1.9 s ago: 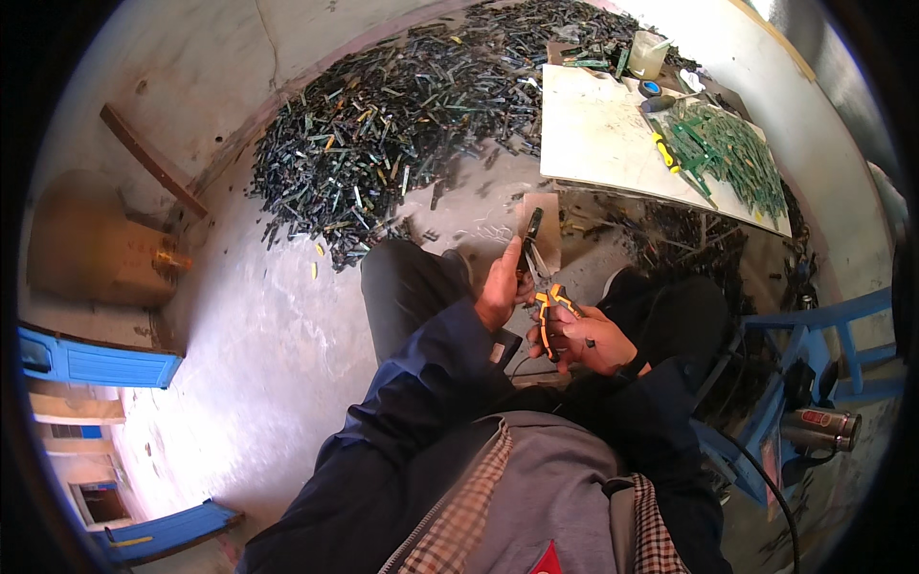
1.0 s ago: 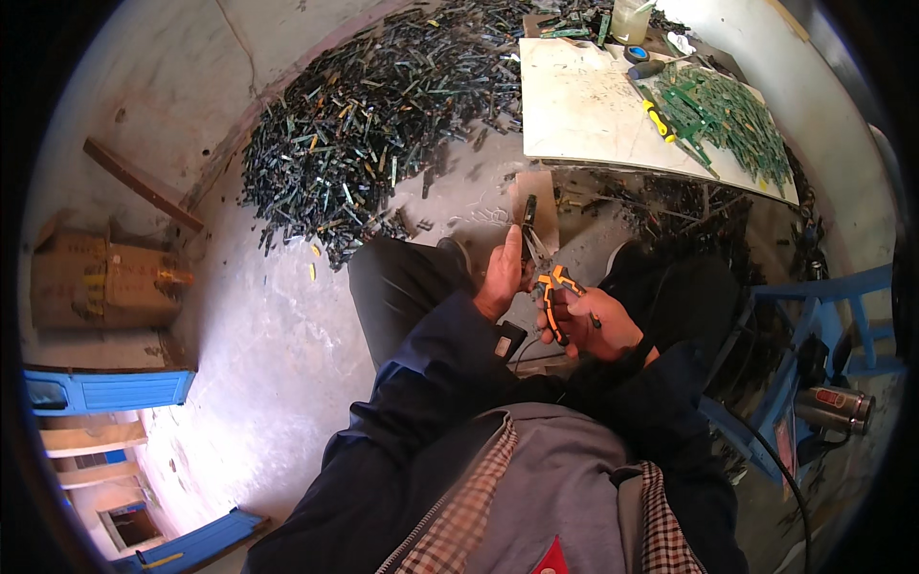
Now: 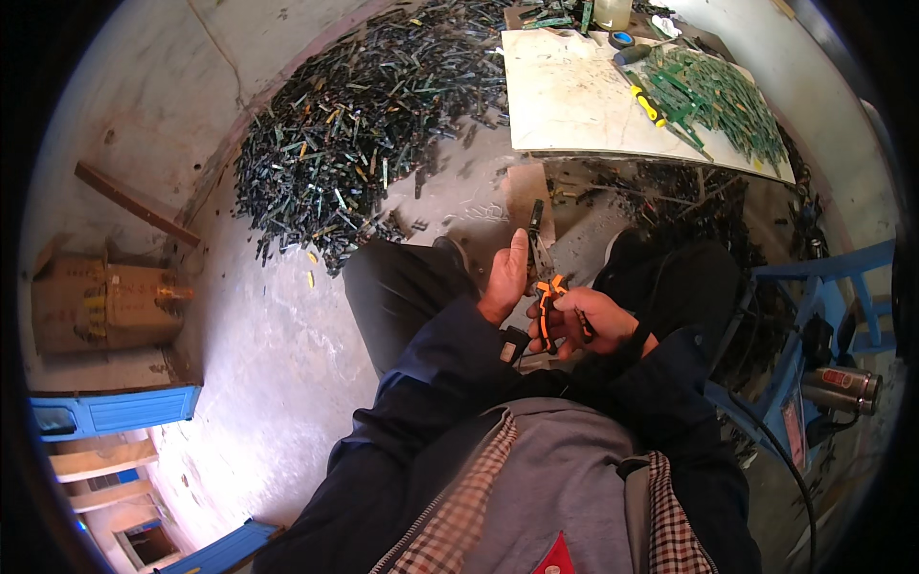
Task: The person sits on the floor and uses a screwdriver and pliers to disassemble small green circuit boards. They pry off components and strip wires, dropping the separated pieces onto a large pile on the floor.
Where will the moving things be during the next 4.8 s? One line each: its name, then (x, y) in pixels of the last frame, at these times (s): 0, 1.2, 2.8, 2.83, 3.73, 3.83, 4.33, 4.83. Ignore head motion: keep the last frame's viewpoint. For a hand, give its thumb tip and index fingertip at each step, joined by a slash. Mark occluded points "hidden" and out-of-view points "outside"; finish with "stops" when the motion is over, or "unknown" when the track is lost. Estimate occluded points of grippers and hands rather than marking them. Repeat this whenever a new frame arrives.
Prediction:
right hand: (558, 304)/(534, 314) (568, 297)/(548, 312) (579, 303)/(557, 315) (579, 302)/(556, 315) (575, 306)/(566, 317) (573, 305)/(563, 316) (568, 306)/(555, 314) (552, 302)/(544, 308)

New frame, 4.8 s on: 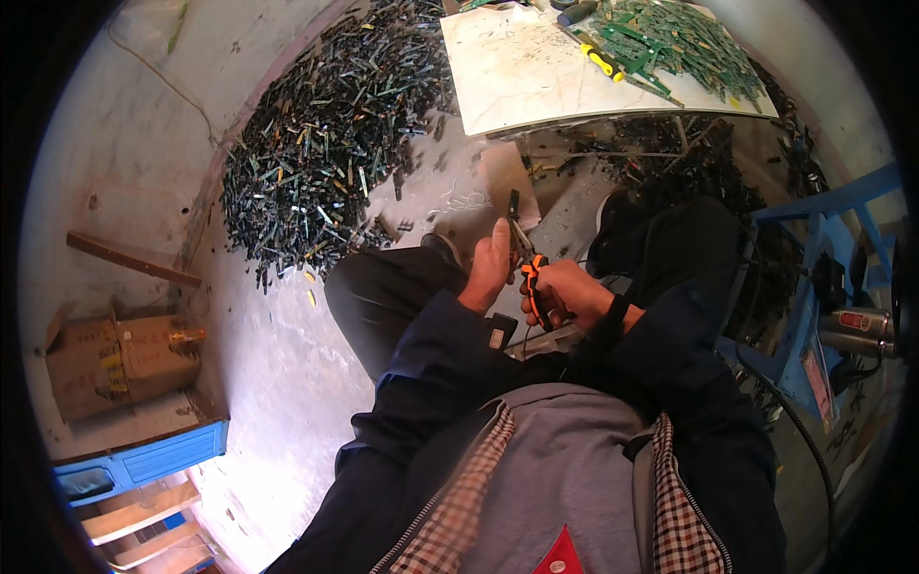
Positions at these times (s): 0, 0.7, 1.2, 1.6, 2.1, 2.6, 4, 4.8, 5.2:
orange and black needle-nose pliers: (531, 268) (535, 269) (537, 271) (540, 271) (546, 271) (552, 275) (547, 279) stops
left hand: (501, 219)/(516, 257) (499, 224)/(515, 263) (495, 223)/(512, 266) (498, 224)/(512, 267) (501, 227)/(511, 272) stops
right hand: (537, 284)/(530, 292) (547, 281)/(528, 290) (547, 285)/(528, 292) (549, 286)/(536, 297) (552, 284)/(547, 298) (558, 289)/(551, 299) (556, 294)/(540, 307) stops

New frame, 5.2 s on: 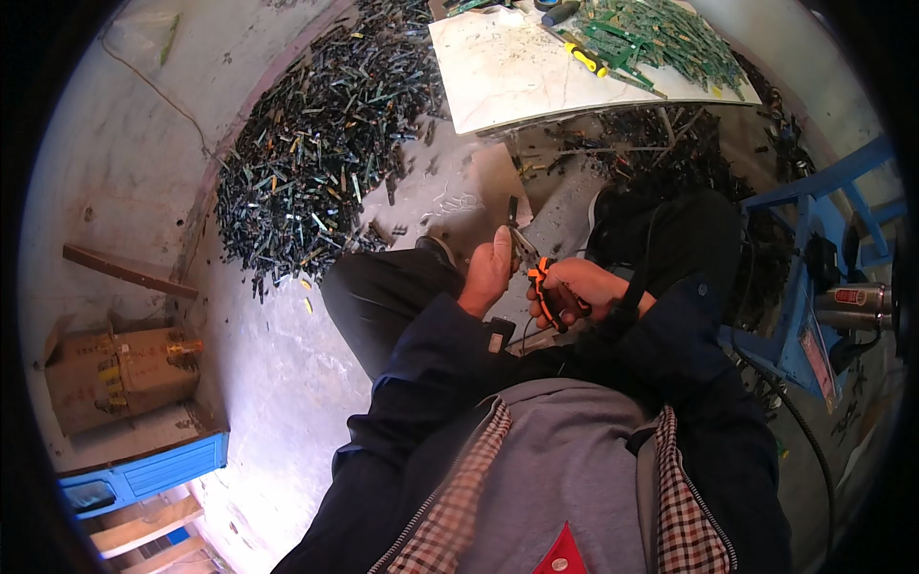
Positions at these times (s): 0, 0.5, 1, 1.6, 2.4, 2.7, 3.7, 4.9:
right hand: (546, 283)/(534, 297) (549, 280)/(533, 287) (541, 284)/(537, 291) (540, 298)/(543, 299) (534, 284)/(537, 294) (546, 272)/(552, 278) (552, 284)/(542, 288) (545, 285)/(534, 294)

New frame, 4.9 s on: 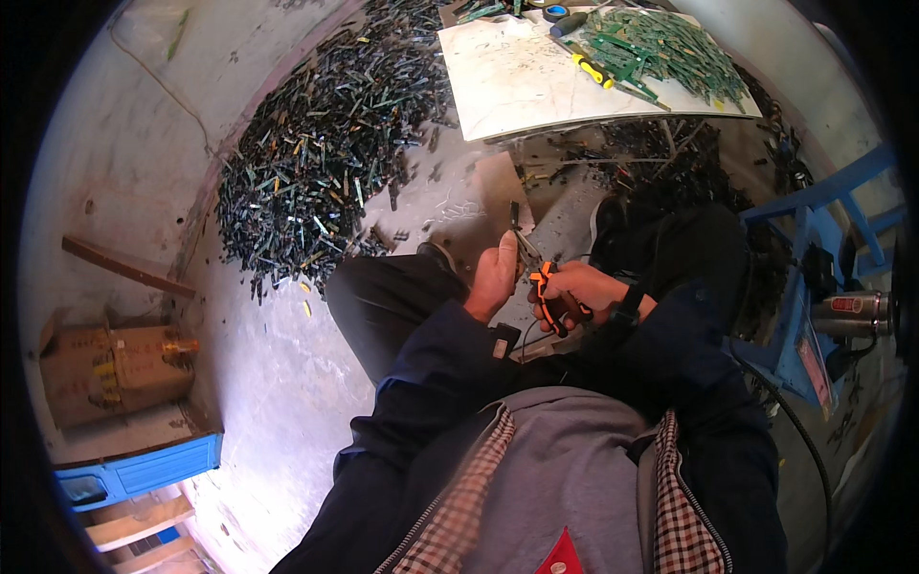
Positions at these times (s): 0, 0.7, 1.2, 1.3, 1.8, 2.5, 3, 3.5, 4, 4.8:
orange and black needle-nose pliers: (541, 277) (544, 279) (544, 278) (546, 276) (551, 261) (544, 280) stops
narrow dark circuit board strip: (514, 230) (518, 229) (518, 229) (518, 227) (524, 252) (517, 232) stops
right hand: (547, 292)/(536, 302) (550, 294)/(534, 297) (553, 297)/(540, 301) (555, 294)/(540, 299) (558, 280)/(545, 285) (553, 296)/(537, 304) (560, 297)/(539, 303) (560, 299)/(539, 305) (560, 296)/(539, 306) (550, 296)/(553, 308)

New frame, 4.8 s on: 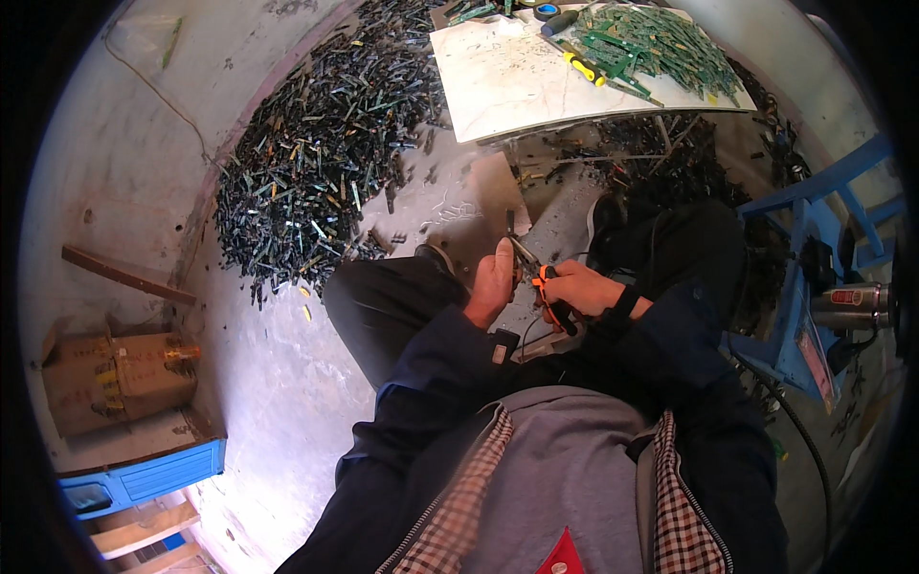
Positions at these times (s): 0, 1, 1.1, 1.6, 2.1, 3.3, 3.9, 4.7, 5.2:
orange and black needle-nose pliers: (543, 276) (546, 268) (546, 266) (549, 266) (550, 260) (560, 245) (539, 271) (538, 272) (542, 266)
narrow dark circuit board strip: (510, 235) (507, 235) (505, 235) (508, 233) (508, 230) (493, 234) (504, 229) (508, 232) (513, 259)
left hand: (502, 238)/(511, 282) (494, 235)/(506, 277) (492, 236)/(503, 277) (494, 232)/(494, 276) (500, 231)/(508, 272) (480, 223)/(491, 262) (489, 227)/(504, 267) (497, 231)/(508, 272) (505, 239)/(516, 269)
right hand: (546, 296)/(549, 307) (544, 281)/(555, 277) (547, 280)/(558, 275) (545, 285)/(555, 295) (552, 275)/(563, 271) (552, 262)/(558, 265) (545, 283)/(537, 298) (542, 282)/(537, 306) (547, 286)/(552, 295)

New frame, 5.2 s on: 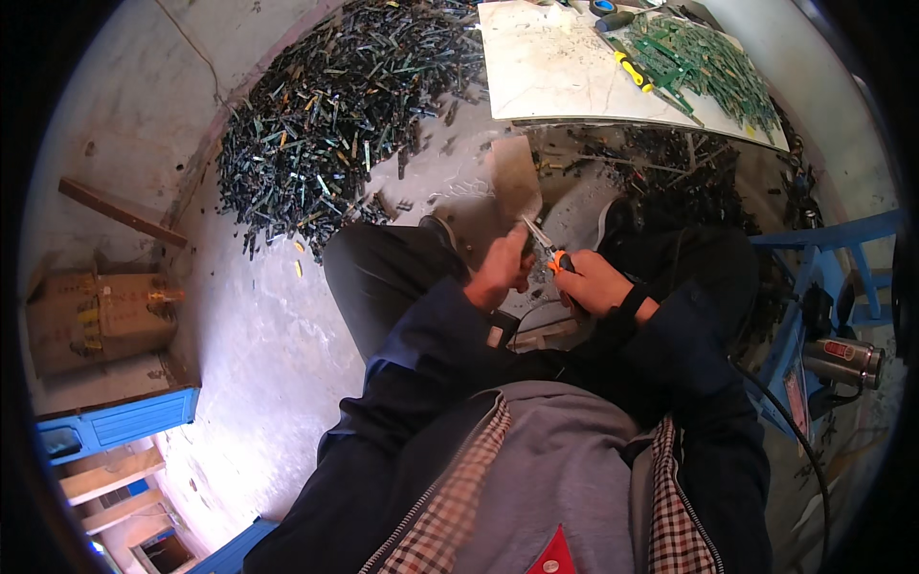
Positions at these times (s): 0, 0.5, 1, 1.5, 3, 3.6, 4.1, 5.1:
narrow dark circuit board strip: (527, 247) (523, 226) stops

